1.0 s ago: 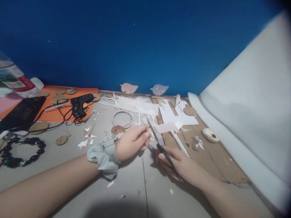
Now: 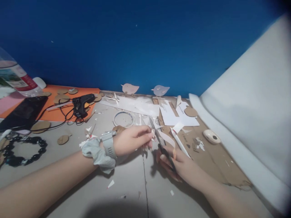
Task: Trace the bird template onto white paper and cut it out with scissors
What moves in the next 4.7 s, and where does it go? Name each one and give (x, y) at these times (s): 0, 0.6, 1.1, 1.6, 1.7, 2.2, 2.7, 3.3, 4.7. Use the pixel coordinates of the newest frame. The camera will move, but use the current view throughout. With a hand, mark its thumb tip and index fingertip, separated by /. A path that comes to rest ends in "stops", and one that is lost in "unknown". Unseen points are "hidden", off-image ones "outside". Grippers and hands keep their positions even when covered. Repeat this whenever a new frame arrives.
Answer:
white paper strip with red printed back: (166, 139) (168, 146) (170, 146) (168, 148) (169, 149) (167, 151) (166, 151) (169, 151) (165, 154)
left hand: (154, 134)/(152, 142) (155, 133)/(153, 147) (155, 133)/(152, 146) (155, 133)/(152, 148) (155, 133)/(151, 147) (153, 134)/(145, 147) (153, 134)/(146, 147) (153, 133)/(147, 144) (150, 128)/(143, 138)
right hand: (158, 152)/(161, 163) (161, 155)/(158, 165) (160, 154)/(157, 163) (159, 154)/(158, 165) (160, 154)/(160, 166) (158, 156)/(159, 168) (158, 155)/(157, 166) (159, 155)/(159, 167) (165, 152)/(171, 166)

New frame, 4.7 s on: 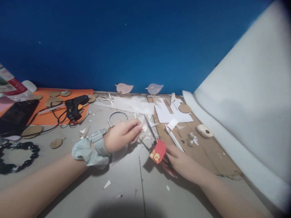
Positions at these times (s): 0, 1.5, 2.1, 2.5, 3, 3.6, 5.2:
black-handled scissors: (154, 139) (168, 132) (169, 130) (168, 132) (160, 141) (161, 141) (178, 137)
white paper strip with red printed back: (158, 151) hidden (154, 132) (154, 132) (154, 132) (154, 132) (150, 147)
small teardrop-shaped white paper cutout: (144, 128) (155, 147) (154, 144) (153, 143) (149, 167) stops
left hand: (143, 127)/(137, 137) (154, 146)/(149, 155) (152, 144)/(149, 153) (150, 143)/(149, 152) (142, 128)/(144, 129) (141, 130)/(141, 127) (154, 148)/(152, 149)
right hand: (160, 149)/(165, 163) (154, 145)/(160, 147) (158, 140)/(161, 142) (156, 143)/(160, 144) (157, 152)/(158, 155) (165, 140)/(169, 139) (161, 143)/(166, 144)

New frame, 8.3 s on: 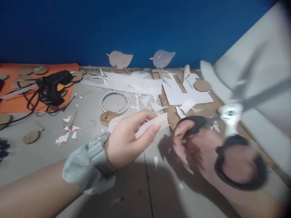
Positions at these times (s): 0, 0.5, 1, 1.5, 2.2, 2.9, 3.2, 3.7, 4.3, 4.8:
white paper strip with red printed back: (153, 125) (145, 117) (147, 120) (146, 120) (145, 120) (144, 122) (144, 122) (142, 120) (138, 119) (135, 120)
left hand: (159, 124)/(159, 126) (151, 114)/(149, 123) (155, 118)/(157, 123) (155, 120)/(156, 120) (154, 119)/(157, 123) (155, 120)/(158, 122) (156, 120)/(158, 122) (156, 119)/(156, 122) (153, 120)/(153, 122) (151, 121)/(150, 126)

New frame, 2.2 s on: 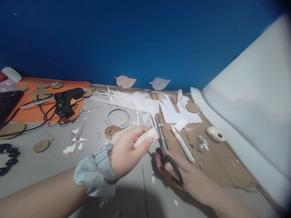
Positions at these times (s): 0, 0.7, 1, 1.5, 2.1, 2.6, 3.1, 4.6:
black-handled scissors: (162, 149) (163, 150) (163, 150) (164, 149) (163, 151) (163, 152) (161, 154) (161, 159)
white paper strip with red printed back: (146, 137) (145, 138) (145, 138) (144, 137) (140, 136) (138, 137) (136, 137) (133, 142)
left hand: (154, 137)/(155, 140) (154, 137)/(156, 139) (155, 138)/(156, 139) (155, 137)/(154, 139) (153, 138)/(153, 139) (151, 139)/(150, 142) (148, 143)/(146, 143) (145, 154)/(140, 147)
right hand: (160, 160)/(161, 172) (162, 159)/(163, 171) (160, 160)/(163, 171) (163, 162)/(166, 171) (163, 162)/(167, 173) (161, 163)/(162, 171) (162, 164)/(164, 174) (162, 170)/(162, 179)

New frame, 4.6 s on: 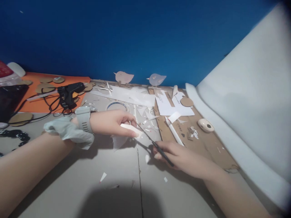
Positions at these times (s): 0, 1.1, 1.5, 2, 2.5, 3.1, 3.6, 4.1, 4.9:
black-handled scissors: (153, 143) (159, 136) (157, 136) (158, 135) (158, 134) (157, 136) (158, 135) stops
white paper strip with red printed back: (129, 128) (132, 115) (131, 114) (133, 108) (143, 99) (146, 99) (146, 100) (146, 100) (158, 96)
left hand: (138, 136)/(135, 133) (152, 119)/(148, 128) (149, 119)/(143, 132) (150, 122)/(147, 131) (149, 117)/(147, 130) (149, 118)/(145, 132) (149, 118)/(145, 132) (149, 119)/(145, 134) (151, 118)/(147, 130)
right hand: (153, 151)/(154, 160) (155, 143)/(158, 154) (154, 144)/(159, 155) (156, 142)/(160, 154) (156, 141)/(160, 153) (155, 143)/(156, 153) (155, 143)/(155, 151) (156, 142)/(156, 152) (157, 143)/(158, 153)

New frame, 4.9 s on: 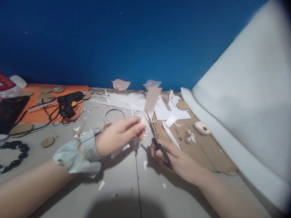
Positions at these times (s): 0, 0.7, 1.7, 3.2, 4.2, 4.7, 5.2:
white paper strip with red printed back: (151, 104) (153, 106) (155, 107) (165, 109) (163, 114) (161, 116) (162, 120)
left hand: (145, 124)/(143, 136) (143, 125)/(145, 136) (142, 126)/(145, 136) (144, 125)/(146, 136) (142, 125)/(139, 139) stops

